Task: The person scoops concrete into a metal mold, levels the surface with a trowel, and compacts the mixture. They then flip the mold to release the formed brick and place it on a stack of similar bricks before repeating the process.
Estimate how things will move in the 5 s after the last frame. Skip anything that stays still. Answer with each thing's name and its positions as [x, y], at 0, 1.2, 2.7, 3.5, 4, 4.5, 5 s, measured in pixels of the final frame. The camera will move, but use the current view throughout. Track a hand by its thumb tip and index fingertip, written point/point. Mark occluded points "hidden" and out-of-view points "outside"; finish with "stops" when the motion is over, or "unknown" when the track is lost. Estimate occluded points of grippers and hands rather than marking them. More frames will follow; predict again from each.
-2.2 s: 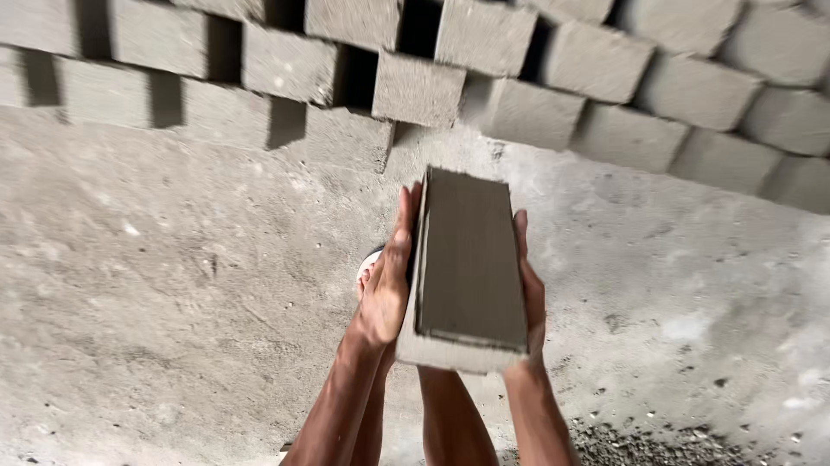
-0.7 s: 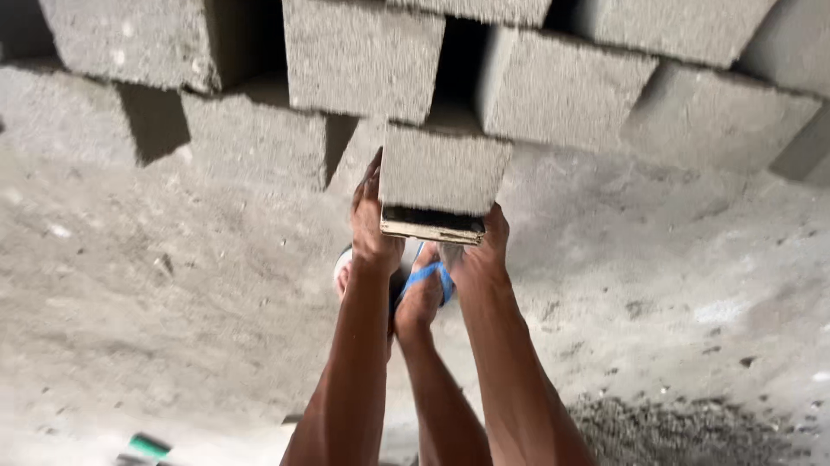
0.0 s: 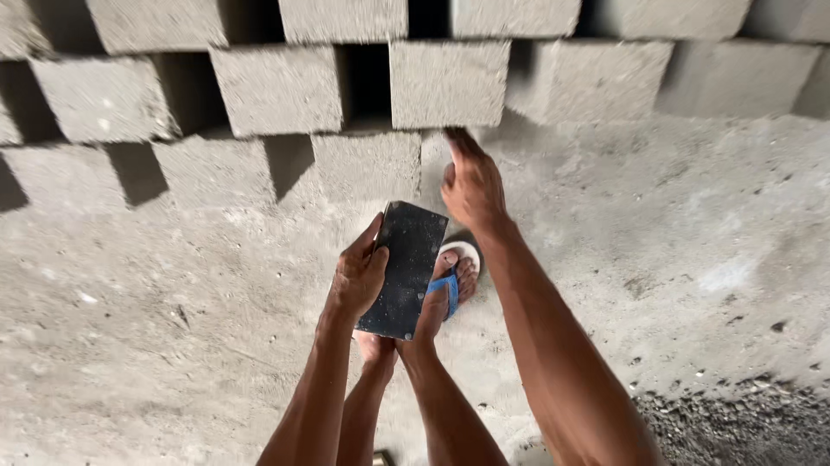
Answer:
black rectangular base plate: [403, 269] outside outside outside outside stops
left hand: [381, 257]/[380, 224] outside/[547, 412] outside outside outside outside outside
right hand: [456, 174]/[440, 140] outside/[595, 432] outside outside outside outside outside

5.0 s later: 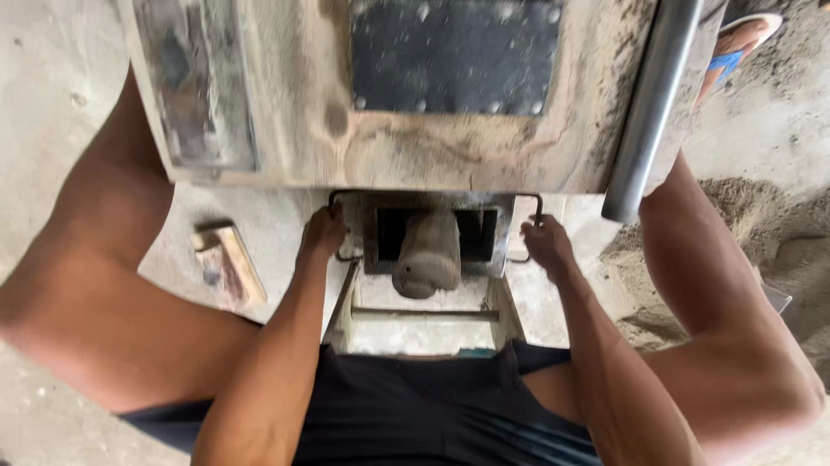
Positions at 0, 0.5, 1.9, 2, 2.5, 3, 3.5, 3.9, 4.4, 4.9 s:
metal brick mold with handles: [434, 237] [458, 241] [471, 51] stops
flat metal scoop blade: outside outside outside outside outside outside outside outside [505, 99] outside
left hand: [344, 211]/[343, 223] [252, 189]/[289, 226] outside outside outside outside outside outside outside outside
right hand: [524, 232]/[534, 225] [689, 212]/[644, 237] outside outside outside outside outside outside [638, 100]/[605, 100] outside

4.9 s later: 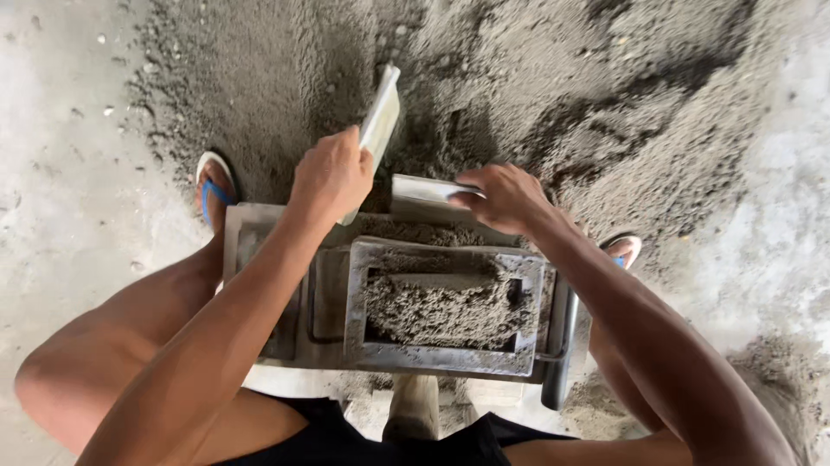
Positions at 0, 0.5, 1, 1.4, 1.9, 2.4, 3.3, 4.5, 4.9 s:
flat metal scoop blade: [376, 129] [376, 208] [404, 275] [457, 302] [372, 127] [331, 203] [453, 292] [425, 154] [425, 154]
flat metal scoop blade: [438, 198] [420, 278] [483, 300] [442, 354] [487, 197] [426, 211] [442, 443] [504, 151] [504, 151]
left hand: [363, 161]/[356, 152] [359, 290]/[347, 265] [401, 376]/[386, 333] [408, 341]/[441, 321] [354, 175]/[352, 144] [319, 271]/[307, 234] [407, 329]/[436, 299] [392, 168]/[386, 172] [318, 270]/[315, 256]
right hand: [458, 204]/[458, 193] [476, 299]/[439, 284] [519, 384]/[507, 328] [491, 379]/[477, 374] [505, 208]/[508, 196] [444, 227]/[432, 209] [503, 429]/[479, 429] [531, 195]/[540, 194] [558, 320]/[556, 315]

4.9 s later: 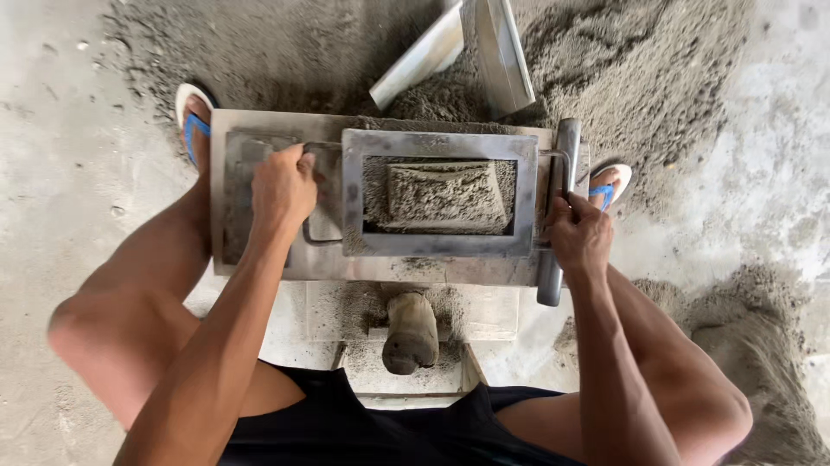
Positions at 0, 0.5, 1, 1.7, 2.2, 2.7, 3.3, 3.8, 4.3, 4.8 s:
wooden tamper block: hidden [131, 426] [194, 355] [45, 207] [464, 189] [466, 196] [423, 212] [421, 203] [417, 210] [428, 207]
steel pipe: [559, 211] [559, 211] [559, 211] [559, 211] [552, 212] [667, 203] [536, 235] [569, 224] [492, 269] [474, 284]
left hand: [307, 155]/[304, 147] [47, 256]/[63, 277] [224, 345]/[194, 338] [190, 196]/[150, 136] [509, 229]/[495, 175] [515, 231]/[488, 179] [375, 250]/[376, 160] [383, 244]/[379, 156] [388, 244]/[380, 160] [396, 244]/[385, 157]
right hand: [557, 203]/[555, 205] [114, 192]/[173, 214] [122, 340]/[146, 339] [493, 174]/[486, 116] [543, 199]/[562, 201] [688, 176]/[652, 175] [506, 215]/[483, 227] [525, 244]/[499, 258] [507, 264]/[480, 259] [468, 214]/[447, 256]

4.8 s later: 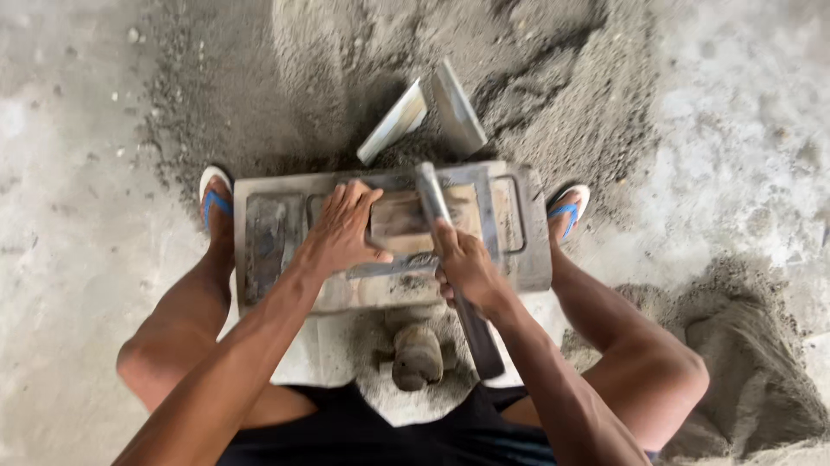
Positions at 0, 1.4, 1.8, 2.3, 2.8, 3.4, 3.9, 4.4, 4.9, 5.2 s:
wooden tamper block: [415, 217] [340, 178] [155, 361] [243, 385] stops
steel pipe: [458, 269] [512, 210] stops
blue-gray rectangular trowel blade: hidden hidden hidden hidden hidden hidden [673, 413] [587, 392] [656, 404] [802, 390]
left hand: [397, 261]/[380, 195] [346, 239]/[315, 188] [149, 391]/[92, 368] [172, 279]/[152, 261] [369, 222]/[360, 190] [651, 247]/[652, 235] [714, 370]/[697, 363] [719, 368]/[702, 357] [786, 377]/[767, 361] outside
right hand: [444, 217]/[436, 255] [356, 212]/[346, 190] [122, 371]/[122, 366] [133, 319]/[103, 313] [415, 220]/[418, 184] [668, 238]/[680, 211] [649, 383]/[654, 390] [582, 400]/[579, 407] [639, 407]/[643, 415] [766, 400]/[779, 412]

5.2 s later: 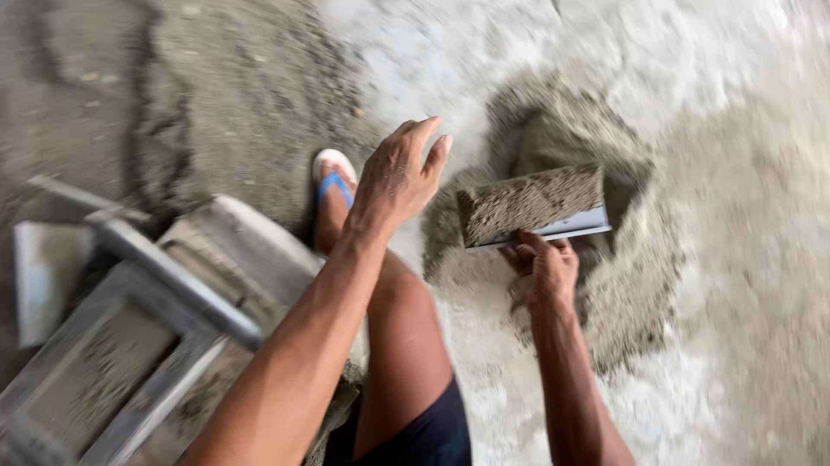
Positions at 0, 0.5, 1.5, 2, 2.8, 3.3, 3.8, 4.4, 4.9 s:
blue-gray rectangular trowel blade: [534, 210] [144, 321] [52, 421] [113, 344] [142, 306] [46, 424] [163, 276] [161, 310] [189, 296]
left hand: [440, 147]/[436, 131] outside outside outside outside outside outside outside [125, 303]/[96, 271]
right hand: [519, 241]/[536, 241] [168, 349]/[175, 349] [47, 427]/[55, 349] [92, 353]/[109, 252] [130, 313]/[169, 292] [53, 436]/[78, 370] [154, 299]/[177, 253] [158, 323]/[185, 290] [218, 316]/[227, 289]

